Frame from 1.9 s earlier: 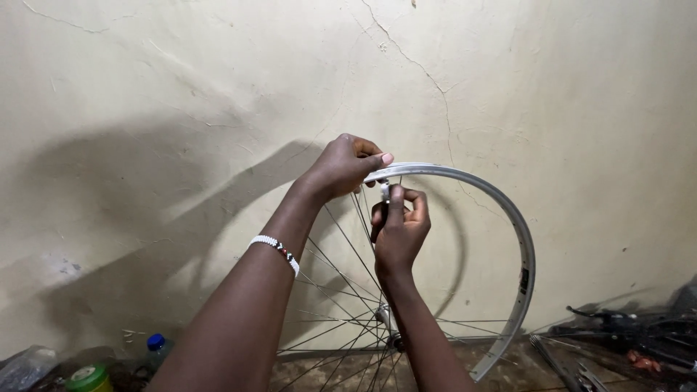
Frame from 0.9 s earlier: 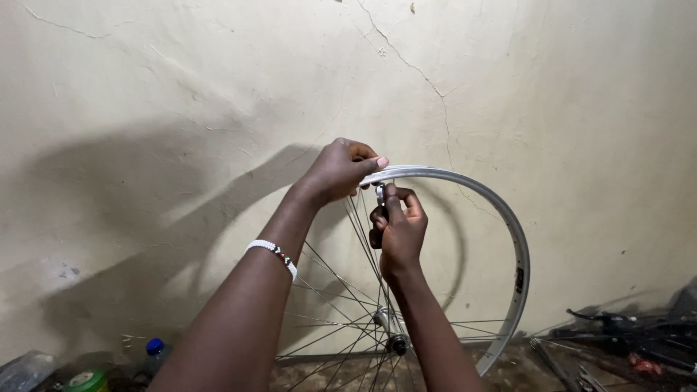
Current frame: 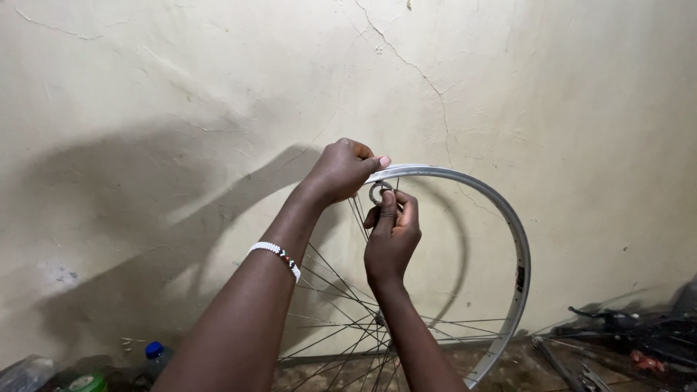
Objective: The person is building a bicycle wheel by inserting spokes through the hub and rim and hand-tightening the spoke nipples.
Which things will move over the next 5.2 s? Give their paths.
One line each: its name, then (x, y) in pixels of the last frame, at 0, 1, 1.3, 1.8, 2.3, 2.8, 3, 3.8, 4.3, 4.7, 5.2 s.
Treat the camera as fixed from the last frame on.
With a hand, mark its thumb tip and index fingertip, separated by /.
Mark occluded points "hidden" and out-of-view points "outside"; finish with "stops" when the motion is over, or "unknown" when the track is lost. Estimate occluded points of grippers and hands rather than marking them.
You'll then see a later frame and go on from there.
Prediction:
silver spoked bicycle wheel: (386, 324) (384, 323) (384, 324) (392, 325) (395, 328) (398, 325) (396, 325) (400, 320) (397, 322) (397, 316) (394, 311)
round metal spoke wrench: (380, 193) (375, 191) (376, 192) (391, 190) (395, 192) (397, 192) (397, 192) (401, 189) (393, 188) (392, 185) (385, 186)
left hand: (381, 162)/(374, 174) (375, 159)/(373, 168) (377, 162)/(380, 166) (393, 163)/(390, 174) (395, 162)/(394, 172) (400, 164)/(398, 168) (403, 164)/(401, 167) (408, 167)/(403, 166) (395, 165)/(392, 166) (392, 162)/(389, 165) (390, 160)/(386, 164)
right hand: (388, 193)/(384, 194) (389, 190)/(379, 193) (397, 187)/(375, 197) (389, 194)/(386, 197) (413, 186)/(396, 193) (389, 191)/(401, 188) (409, 189)/(389, 193) (384, 190)/(407, 186) (412, 180)/(390, 189) (376, 189)/(400, 183) (398, 181)/(378, 194)

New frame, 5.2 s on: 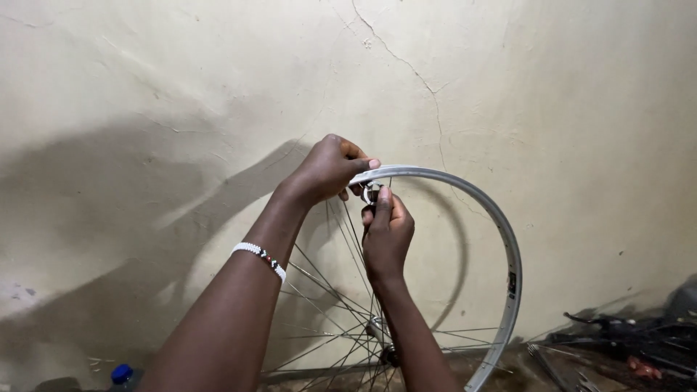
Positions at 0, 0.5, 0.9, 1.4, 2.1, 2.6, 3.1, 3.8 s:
silver spoked bicycle wheel: (381, 334) (383, 338) (388, 340) (387, 345) (395, 350) stops
round metal spoke wrench: (371, 194) (418, 203) (430, 204) (443, 200) (421, 129) (419, 152) hidden hidden
left hand: (376, 165)/(372, 169) (385, 168)/(376, 175) (390, 165)/(381, 175) (387, 169)/(382, 177) (394, 199)/(390, 173) (390, 198)/(384, 162) (376, 193)/(382, 163) (387, 195)/(383, 140)
right hand: (386, 188)/(363, 202) (429, 200)/(408, 209) (442, 200)/(430, 208) (441, 199)/(439, 187) (391, 137)/(385, 141) (397, 178)/(381, 177) (389, 179)/(378, 177) (382, 165)/(378, 172)

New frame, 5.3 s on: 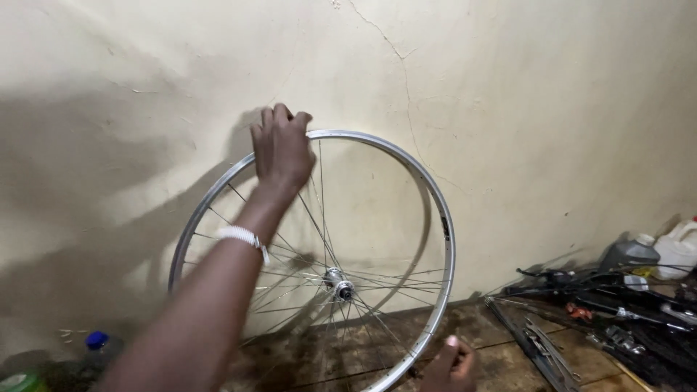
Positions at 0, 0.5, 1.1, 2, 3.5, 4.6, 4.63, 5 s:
silver spoked bicycle wheel: (338, 283) (328, 280) (328, 280) (328, 280) (328, 289) (307, 306) (307, 305) (301, 306)
left hand: (301, 143)/(309, 127) (353, 390)/(356, 386) outside outside (265, 146)/(268, 135) (308, 126)/(311, 124) (306, 126)/(310, 124) (296, 125)/(299, 123)
right hand: (452, 337)/(446, 345) (391, 385)/outside outside outside (299, 184)/(308, 173) (303, 151)/(310, 152) (302, 151)/(309, 152) (298, 148)/(294, 150)

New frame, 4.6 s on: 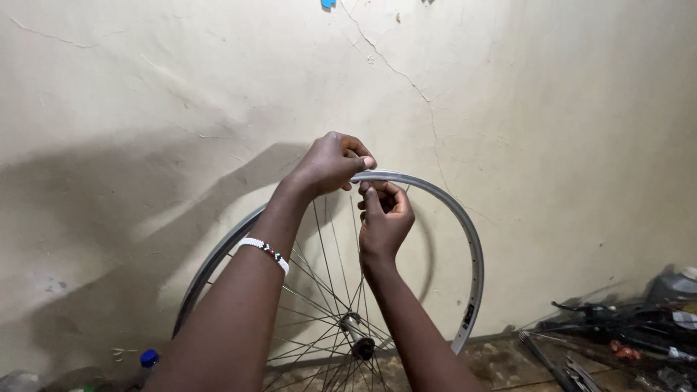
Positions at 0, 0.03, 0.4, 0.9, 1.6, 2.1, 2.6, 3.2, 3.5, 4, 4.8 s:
silver spoked bicycle wheel: (356, 332) (356, 332) (351, 333) (350, 332) (338, 329) (340, 333) (340, 337) (340, 333) (344, 330) (348, 332) (352, 334)
left hand: (370, 163)/(370, 161) (369, 163)/(369, 162) (360, 163)/(360, 161) (355, 165)/(357, 163) (293, 171)/(296, 182) (320, 190)/(327, 188) (325, 193)/(315, 187) (330, 190)/(331, 184) (341, 185)/(339, 183) (352, 186)/(345, 184) (362, 190)/(358, 189)
right hand: (365, 185)/(371, 186) (365, 186)/(370, 186) (362, 183)/(358, 184) (367, 180)/(357, 193) (322, 158)/(325, 176) (320, 162)/(326, 183) (324, 164)/(329, 181) (332, 163)/(336, 179) (340, 162)/(343, 179) (350, 161)/(357, 179) (365, 161)/(369, 177)

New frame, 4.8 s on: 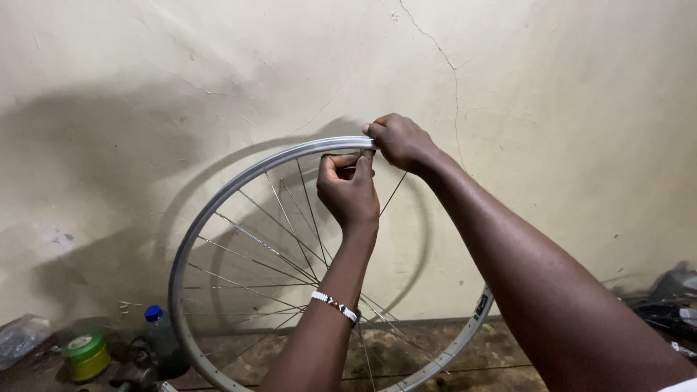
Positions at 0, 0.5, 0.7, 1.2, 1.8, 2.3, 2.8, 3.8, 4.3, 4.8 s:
silver spoked bicycle wheel: (344, 305) (347, 301) (347, 301) (351, 301) (352, 298) (354, 298) stops
left hand: (361, 161)/(357, 160) (363, 158)/(363, 157) (365, 154)/(361, 152) (365, 155)/(364, 150) (369, 155)/(371, 156) (378, 154)/(377, 152) (380, 156)/(374, 153) (379, 156)/(380, 159) (378, 153)/(381, 150) (374, 155)/(380, 153)
right hand: (368, 131)/(371, 149) (367, 129)/(368, 149) (370, 130)/(370, 150) (373, 130)/(370, 151) (374, 129)/(375, 148) (380, 128)/(382, 148) (385, 128)/(387, 148) stops

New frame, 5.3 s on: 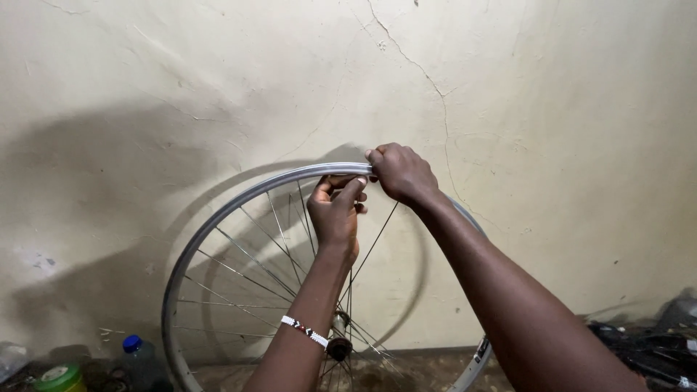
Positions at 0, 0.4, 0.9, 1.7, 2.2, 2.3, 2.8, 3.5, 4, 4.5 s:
left hand: (364, 181)/(357, 179) (363, 182)/(365, 180) (366, 179)/(364, 177) (374, 184)/(374, 183) (374, 180)/(373, 181) (371, 181)/(373, 183) (372, 182)/(369, 179) (369, 183)/(373, 182) (366, 189)/(377, 182) (366, 180)/(362, 163)
right hand: (372, 156)/(372, 178) (376, 152)/(376, 175) (380, 152)/(378, 175) (388, 154)/(386, 176) (386, 155)/(385, 177) stops

